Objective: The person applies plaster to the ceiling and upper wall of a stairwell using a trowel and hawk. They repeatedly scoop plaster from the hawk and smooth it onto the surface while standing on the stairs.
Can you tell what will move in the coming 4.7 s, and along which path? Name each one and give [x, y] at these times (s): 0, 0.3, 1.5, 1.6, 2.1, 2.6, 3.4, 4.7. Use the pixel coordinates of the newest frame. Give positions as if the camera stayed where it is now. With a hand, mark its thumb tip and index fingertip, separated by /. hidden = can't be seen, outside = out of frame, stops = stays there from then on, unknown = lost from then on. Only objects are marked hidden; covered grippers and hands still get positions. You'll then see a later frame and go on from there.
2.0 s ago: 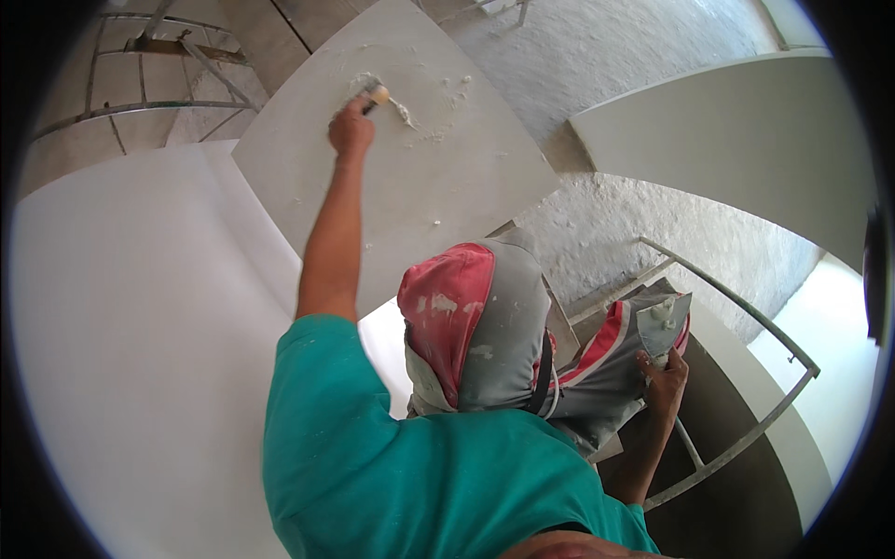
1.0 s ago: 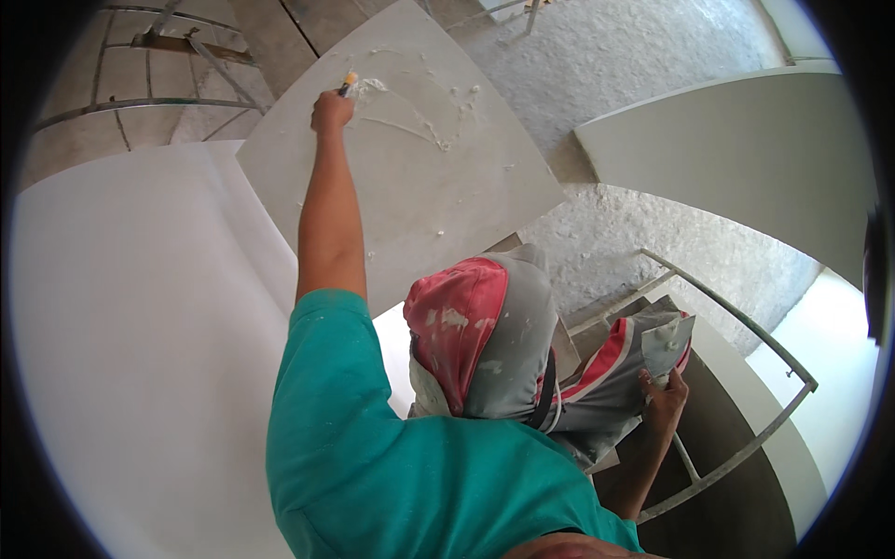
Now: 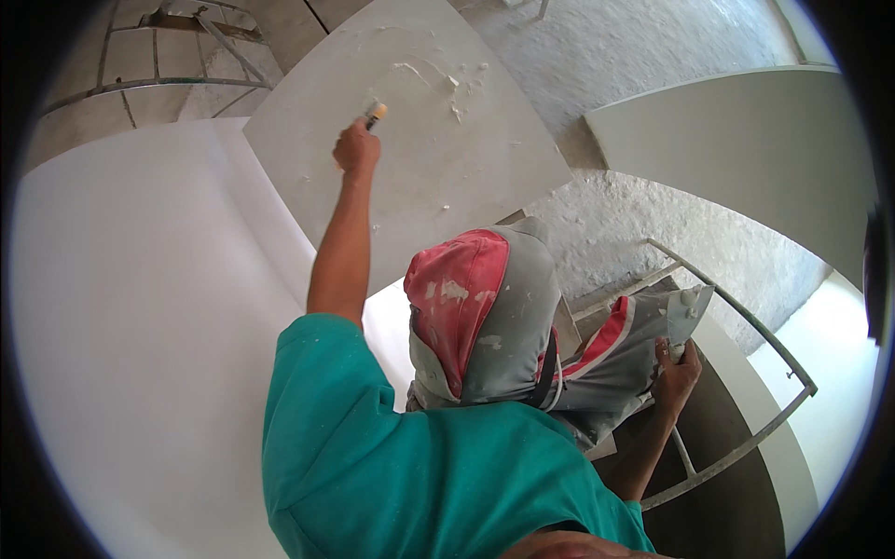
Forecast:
wide plastering blade with yellow and black grip: [373, 113] [396, 129] [363, 94] [365, 93] [408, 84] hidden hidden hidden
metal putty knife: [684, 320] [682, 328] [494, 121] [487, 110] [557, 81] hidden hidden hidden
left hand: [372, 137]/[375, 130] [383, 148]/[385, 136] [361, 119]/[342, 93] [369, 123]/[344, 95] [388, 117]/[412, 67] unknown
right hand: [660, 343]/[666, 343] [661, 347]/[671, 343] [516, 167]/[522, 132] [508, 159]/[513, 123] [589, 166]/[603, 82] unknown

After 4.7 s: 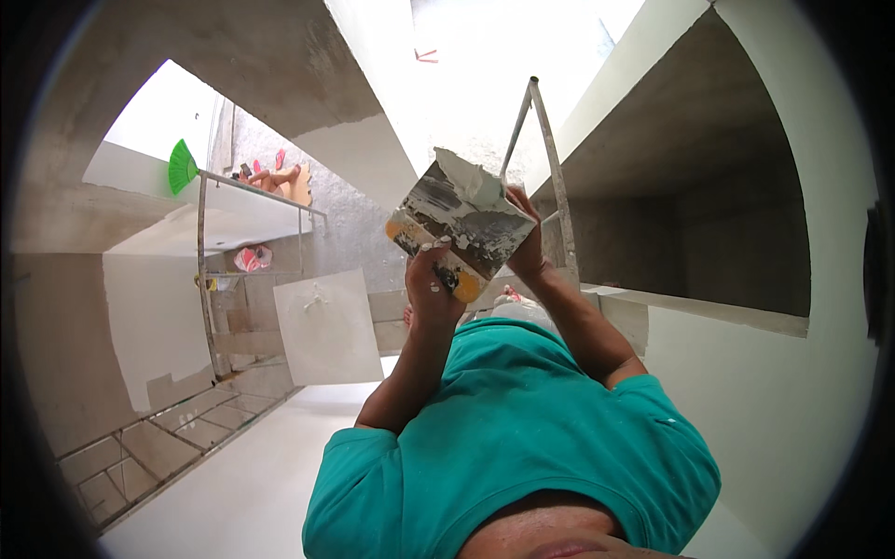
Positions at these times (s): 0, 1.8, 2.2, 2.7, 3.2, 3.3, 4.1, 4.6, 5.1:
wide plastering blade with yellow and black grip: [460, 228] [367, 143] [233, 19] outside [206, 34] [205, 23] outside outside outside
metal putty knife: [492, 189] [642, 308] [652, 307] [650, 300] [650, 294] [651, 290] [661, 293] stops
left hand: [439, 246]/[446, 219] [375, 162]/[363, 152] [254, 28]/[237, 25] outside [244, 34]/[235, 38] [229, 34]/[220, 37] outside outside [280, 3]/outside
right hand: [483, 218]/[484, 190] [628, 328]/[632, 320] [636, 328]/[641, 319] [637, 319]/[640, 311] [640, 313]/[641, 307] [640, 311]/[641, 305] [651, 312]/[651, 308] stops

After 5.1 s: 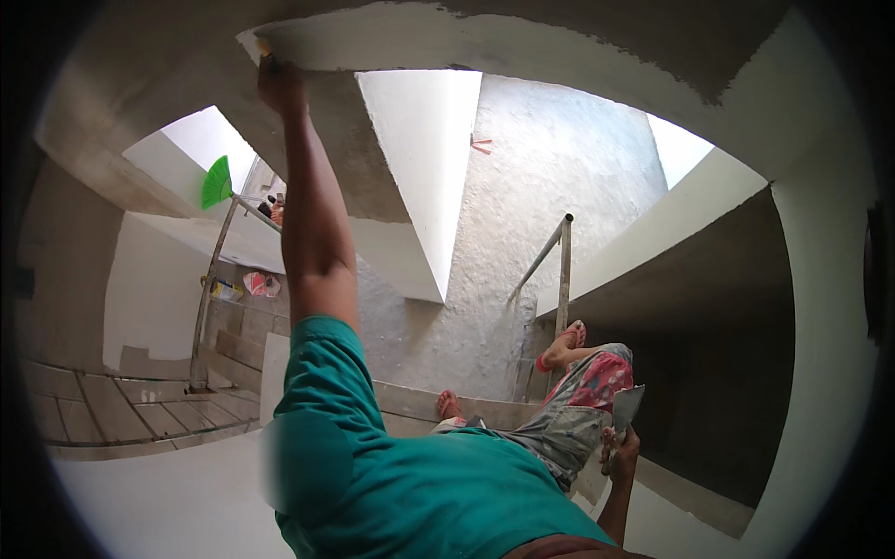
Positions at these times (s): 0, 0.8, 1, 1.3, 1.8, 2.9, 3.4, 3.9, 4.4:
wide plastering blade with yellow and black grip: [266, 53] [501, 178] [487, 254] [525, 331] [477, 339] [249, 61] [374, 52] [507, 104] [270, 51]
metal putty knife: [625, 409] [623, 359] [584, 304] [565, 308] [536, 316] [614, 375] stops
left hand: [292, 65]/[283, 57] [504, 196]/[491, 173] [483, 281]/[470, 251] [509, 337]/[523, 314] [460, 354]/[462, 332] [268, 76]/[260, 69] [398, 67]/[370, 45] [505, 127]/[492, 91] [294, 57]/[274, 51]
right hand: [607, 433]/[611, 425] [607, 388]/[614, 380] [585, 351]/[596, 338] [574, 351]/[586, 341] [537, 323]/[535, 290] [604, 399]/[611, 392] stops

